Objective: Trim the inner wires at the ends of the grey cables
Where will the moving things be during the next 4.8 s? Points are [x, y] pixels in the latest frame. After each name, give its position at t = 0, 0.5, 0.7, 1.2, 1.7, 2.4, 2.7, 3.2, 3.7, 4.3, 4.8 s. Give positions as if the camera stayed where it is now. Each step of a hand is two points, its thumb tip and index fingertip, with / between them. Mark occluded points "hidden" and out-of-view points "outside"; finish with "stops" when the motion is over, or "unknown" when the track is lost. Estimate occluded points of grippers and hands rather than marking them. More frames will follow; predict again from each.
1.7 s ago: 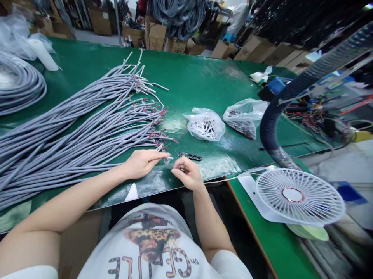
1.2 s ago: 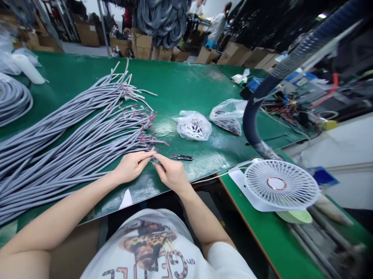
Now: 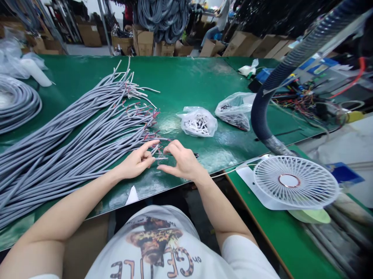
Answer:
black thread snips: [195, 155] [195, 155] [195, 155] [195, 155] [195, 155] [195, 155] [195, 155] [195, 155] [195, 155] [195, 155] [184, 153]
thin black-handled pick: [166, 139] [166, 141] [169, 145] [166, 148] [172, 147] [177, 147] [158, 152] [176, 142] [168, 143] [182, 139] [181, 145]
left hand: [155, 158]/[158, 141] [156, 163]/[161, 145] [156, 163]/[161, 143] [154, 161]/[157, 138] [152, 151]/[153, 136] [149, 146]/[151, 134] [150, 147]/[153, 136] [147, 145]/[151, 134] [147, 147]/[151, 135] [146, 143]/[151, 142] [156, 152]/[157, 158]
right hand: [158, 167]/[163, 155] [162, 158]/[162, 160] [164, 151]/[163, 155] [155, 154]/[158, 164] [158, 155]/[158, 141] [162, 147]/[160, 143] [152, 150]/[149, 153] [162, 141]/[158, 142] [152, 148]/[152, 148] [177, 140]/[173, 141] [183, 155]/[180, 152]

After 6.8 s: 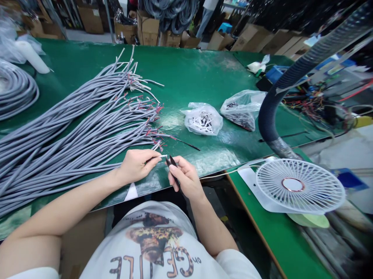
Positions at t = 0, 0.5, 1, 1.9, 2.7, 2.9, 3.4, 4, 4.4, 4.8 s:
black thread snips: [173, 168] [175, 170] [174, 169] [188, 155] [178, 158] [176, 156] [171, 158] [168, 143] [167, 155] [167, 139]
left hand: [160, 159]/[161, 159] [160, 160]/[160, 158] [160, 160]/[160, 159] [162, 164]/[162, 163] [163, 167]/[162, 167] [161, 157]/[160, 155] [159, 154]/[160, 159] [157, 159]/[158, 159] [155, 149]/[156, 146] [156, 155]/[157, 156]
right hand: [170, 165]/[167, 166] [171, 166]/[167, 167] [170, 165]/[167, 166] [178, 157]/[176, 152] [165, 163]/[166, 166] [161, 159]/[161, 162] [170, 158]/[161, 154] [160, 150]/[162, 151] [160, 150]/[158, 153] [157, 141]/[159, 145]

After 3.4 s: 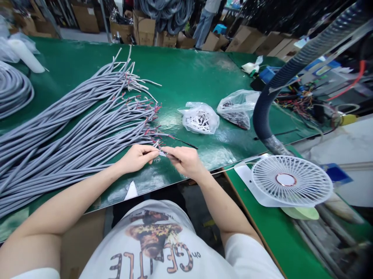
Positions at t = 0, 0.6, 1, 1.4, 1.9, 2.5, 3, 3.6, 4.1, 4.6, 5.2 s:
black thread snips: [172, 156] [171, 141] [170, 153] [169, 136] [170, 145] [165, 165] [167, 165] [163, 169] [167, 166] [208, 128] [198, 138]
grey cable with stripped end: [90, 169] [90, 169] [90, 169] [91, 169] [91, 169] [97, 168] [96, 168] [96, 168] [95, 169] [102, 166] [102, 166]
left hand: [158, 153]/[160, 158] [157, 158]/[158, 158] [155, 148]/[155, 145] [155, 154]/[157, 154] [160, 156]/[155, 159] [161, 159]/[155, 162] [162, 164]/[157, 164] [163, 167]/[158, 168] [163, 165]/[158, 167] [165, 168]/[161, 166] [159, 158]/[158, 158]
right hand: [169, 157]/[161, 153] [159, 149]/[161, 150] [159, 149]/[158, 152] [157, 140]/[159, 144] [158, 146]/[159, 152] [161, 165]/[162, 171] [171, 167]/[162, 164] [166, 172]/[159, 174] [168, 169]/[163, 169] [197, 127]/[197, 130] [189, 135]/[187, 136]

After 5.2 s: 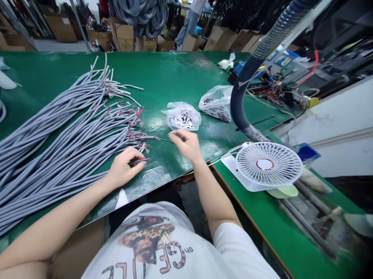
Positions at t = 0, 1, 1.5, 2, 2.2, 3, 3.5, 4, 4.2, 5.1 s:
black thread snips: [180, 136] [152, 148] [150, 145] [149, 145] [147, 146] [141, 142] [145, 155] [146, 158] stops
grey cable with stripped end: [85, 178] [71, 182] [69, 182] [72, 181] [70, 182] [68, 183] [73, 180] stops
left hand: [144, 161]/[143, 162] [139, 154]/[134, 155] [137, 152]/[133, 151] [136, 157]/[134, 157] [138, 155]/[129, 158] [135, 160]/[141, 146] [135, 157]/[137, 149] [131, 153]/[139, 150] [134, 155]/[141, 149] [136, 151]/[136, 154]
right hand: [171, 135]/[170, 136] [139, 151]/[138, 152] [139, 149]/[140, 149] [137, 149]/[139, 151] [135, 150]/[137, 153] [132, 148]/[133, 152] [145, 157]/[139, 156] [140, 159]/[134, 156] [138, 159]/[132, 159] [135, 160]/[135, 159]

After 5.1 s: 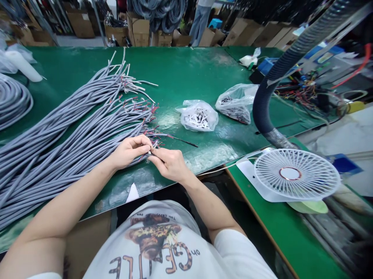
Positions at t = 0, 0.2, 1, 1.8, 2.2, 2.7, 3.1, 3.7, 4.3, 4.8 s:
black thread snips: [157, 156] [157, 158] [168, 151] [180, 156] [172, 160] [166, 155] [180, 145] [193, 137] [199, 140] [199, 140]
thin black-handled pick: [186, 142] [186, 142] [186, 142] [186, 142] [186, 142] [186, 142] [186, 142] [186, 142] [186, 139] [192, 157]
grey cable with stripped end: [90, 172] [92, 172] [93, 172] [101, 170] [100, 168] [88, 172] [87, 171] [78, 177] hidden hidden
left hand: [151, 148]/[151, 151] [153, 147]/[150, 151] [154, 146]/[153, 148] [156, 175]/[153, 175] [157, 167]/[155, 168] [155, 156]/[150, 158] [153, 156]/[151, 156] [142, 151]/[143, 150] [148, 160]/[148, 158] [160, 164]/[158, 163]
right hand: [149, 157]/[148, 156] [152, 158]/[150, 159] [154, 156]/[157, 154] [172, 157]/[167, 156] [164, 165]/[164, 166] [154, 161]/[161, 154] [171, 145]/[171, 149] [191, 138]/[192, 132] [191, 144]/[186, 139] [192, 158]/[185, 156]

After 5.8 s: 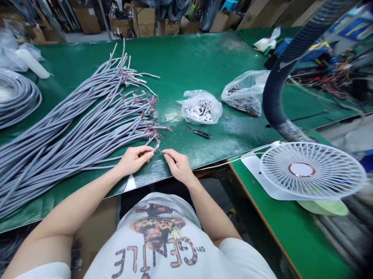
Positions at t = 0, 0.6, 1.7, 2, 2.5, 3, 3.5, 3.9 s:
thin black-handled pick: [164, 153] [156, 153] [158, 156] [158, 154] [161, 153] [159, 152] [142, 170] [153, 151]
left hand: [153, 153]/[155, 153] [151, 151]/[153, 148] [154, 159]/[154, 155] [151, 153]/[152, 152] [151, 154]/[151, 152] [151, 154]/[152, 153] [151, 153]/[151, 156] [146, 144]/[146, 153]
right hand: [166, 156]/[159, 154] [164, 160]/[157, 158] [163, 161]/[158, 162] [166, 160]/[160, 161] [167, 158]/[161, 157] [165, 157]/[159, 158] [154, 175]/[145, 176] [161, 157]/[155, 153]

